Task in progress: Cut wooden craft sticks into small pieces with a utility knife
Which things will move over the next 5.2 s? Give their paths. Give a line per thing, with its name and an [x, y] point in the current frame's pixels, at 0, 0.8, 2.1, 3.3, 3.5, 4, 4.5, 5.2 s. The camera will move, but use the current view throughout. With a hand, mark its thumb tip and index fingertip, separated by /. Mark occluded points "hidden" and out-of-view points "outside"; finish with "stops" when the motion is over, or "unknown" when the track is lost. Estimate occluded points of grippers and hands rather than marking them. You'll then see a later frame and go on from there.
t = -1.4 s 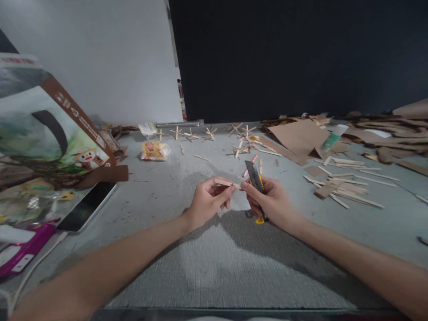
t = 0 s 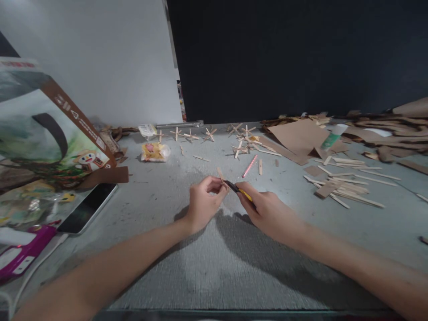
black and yellow utility knife: [246, 196] [254, 194] [255, 191] [252, 194] [250, 197] [249, 195] [252, 196] [256, 210]
flat wooden craft stick: [221, 179] [226, 182] [236, 186] [225, 177] [230, 181] [224, 175] [227, 177] [228, 179]
left hand: [228, 186]/[225, 186] [227, 187]/[229, 189] [241, 197]/[236, 195] [236, 184]/[233, 184] [239, 185]/[236, 190] [227, 186]/[229, 188] [227, 188]/[230, 191] [227, 190]/[227, 198]
right hand: [239, 196]/[232, 194] [240, 195]/[238, 200] [235, 186]/[239, 191] [233, 186]/[241, 196] [230, 191]/[243, 202] [238, 194]/[228, 186] [239, 193]/[230, 186] [234, 195]/[225, 195]

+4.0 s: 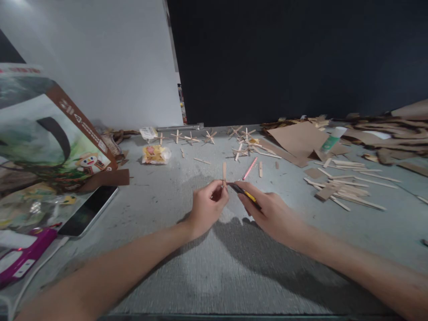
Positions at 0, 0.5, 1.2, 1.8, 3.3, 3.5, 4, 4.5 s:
black and yellow utility knife: [250, 197] [252, 198] [256, 213] [260, 214] [263, 213] [265, 212] [265, 207] [262, 209]
flat wooden craft stick: [225, 177] [228, 179] [229, 182] [227, 180] [232, 181] stops
left hand: [228, 188]/[230, 190] [227, 190]/[231, 194] [228, 192]/[228, 200] [228, 189]/[229, 195] stops
right hand: [239, 196]/[229, 189] [240, 195]/[231, 188] [235, 198]/[226, 198] [234, 194]/[224, 187] [235, 198]/[225, 191] [237, 196]/[225, 190] [239, 194]/[227, 194] [236, 195]/[227, 194]

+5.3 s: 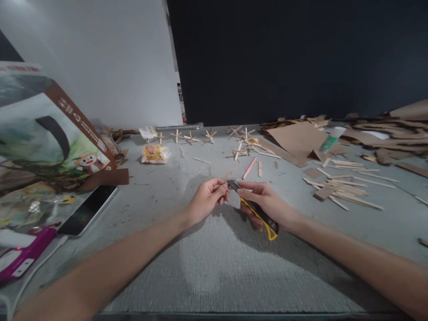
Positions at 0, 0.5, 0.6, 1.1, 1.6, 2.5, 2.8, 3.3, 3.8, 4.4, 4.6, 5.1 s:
black and yellow utility knife: [255, 209] [253, 209] [254, 210] [253, 211] [253, 211] [255, 211] [252, 215] [251, 191] [254, 190] [249, 192] [249, 192] [261, 182]
flat wooden craft stick: [227, 183] [227, 178] [226, 177] [227, 179] [228, 179] [229, 180] [229, 180] [226, 179] [233, 182] [234, 183] [234, 183] [237, 187]
left hand: [232, 182]/[229, 189] [232, 184]/[230, 187] [231, 184]/[228, 188] [229, 187]/[229, 188] [230, 186]/[229, 190] [227, 182]/[228, 191] [229, 185]/[228, 191] [230, 181]/[228, 187] [234, 196]/[235, 193] [235, 196]/[235, 195] [237, 196]/[235, 195] [237, 191]/[232, 197]
right hand: [234, 192]/[225, 189] [233, 192]/[225, 194] [232, 194]/[224, 192] [234, 193]/[225, 188] [232, 194]/[224, 191] [233, 193]/[225, 191] [229, 195]/[224, 196] [235, 187]/[239, 195] [234, 188]/[233, 189] [234, 189]/[231, 185] [235, 189]/[231, 186] [240, 179]/[244, 188]

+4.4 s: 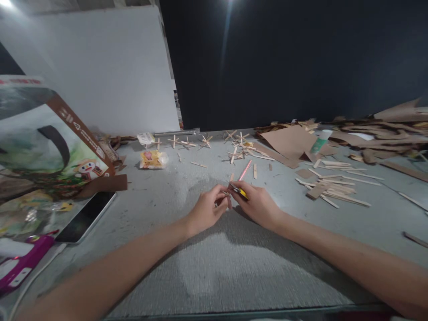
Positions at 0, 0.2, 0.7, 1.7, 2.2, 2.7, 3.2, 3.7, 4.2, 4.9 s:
black and yellow utility knife: [243, 193] [243, 193] [252, 183] [247, 191] [245, 193] [232, 192] stops
flat wooden craft stick: [230, 185] [230, 185] [233, 190] [220, 186] [218, 185] [205, 179] [204, 179] [217, 182] [219, 184] [222, 188]
thin wooden stick: [199, 164] [199, 164] [199, 164] [199, 164] [199, 164] [199, 164] [209, 173] [225, 185] [225, 188] [227, 192]
left hand: [232, 198]/[231, 198] [233, 198]/[232, 197] [233, 193]/[228, 199] [234, 191]/[231, 195] [227, 185]/[223, 190] [214, 180]/[204, 179] [214, 182]/[203, 178] [223, 191]/[219, 182] [225, 193]/[223, 187] [222, 197]/[226, 183]
right hand: [231, 191]/[227, 188] [231, 191]/[228, 189] [236, 182]/[240, 191] [229, 192]/[238, 204] [230, 192]/[236, 199] [222, 179]/[225, 180] unknown

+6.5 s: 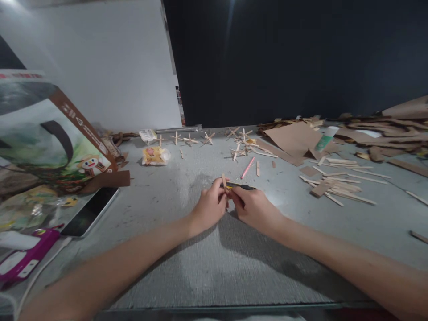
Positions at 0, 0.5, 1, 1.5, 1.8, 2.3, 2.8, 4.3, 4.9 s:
black and yellow utility knife: [237, 186] [237, 186] [237, 186] [237, 186] [237, 186] [232, 188] [238, 179] [228, 187] [231, 190]
flat wooden craft stick: [225, 183] [225, 186] [228, 186] [210, 178] [214, 174] [213, 174] [212, 175] [216, 173] [215, 174]
thin wooden stick: [229, 188] [229, 189] [231, 191] [229, 193] [241, 181] [244, 170] stops
left hand: [225, 195]/[232, 184] [227, 193]/[231, 183] [228, 195]/[236, 181] [217, 177]/[213, 166] [223, 179]/[211, 159] [223, 181]/[210, 158] [220, 177]/[212, 170] [222, 179]/[221, 186] [220, 180]/[220, 190]
right hand: [234, 196]/[230, 203] [236, 197]/[234, 205] [240, 201]/[235, 204] [239, 203]/[236, 207] [242, 181]/[243, 179] [231, 191]/[234, 189] [237, 182]/[239, 177] [239, 198]/[227, 178] [233, 194]/[224, 179]

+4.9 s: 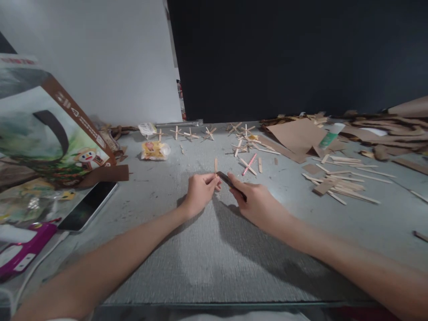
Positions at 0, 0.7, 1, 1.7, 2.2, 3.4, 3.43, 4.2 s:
black and yellow utility knife: [235, 186] [236, 188] [240, 181] [237, 186] [230, 185] [233, 188] [235, 189] [259, 167]
flat wooden craft stick: [216, 170] [214, 169] [213, 168] [217, 168] [216, 169] [215, 169] [215, 169] [226, 171]
right hand: [234, 190]/[225, 175] [229, 184]/[220, 181] [233, 183]/[226, 174] [236, 189]/[227, 173] [236, 197]/[223, 175] [233, 190]/[224, 175] [233, 190]/[224, 175] [253, 171]/[249, 167]

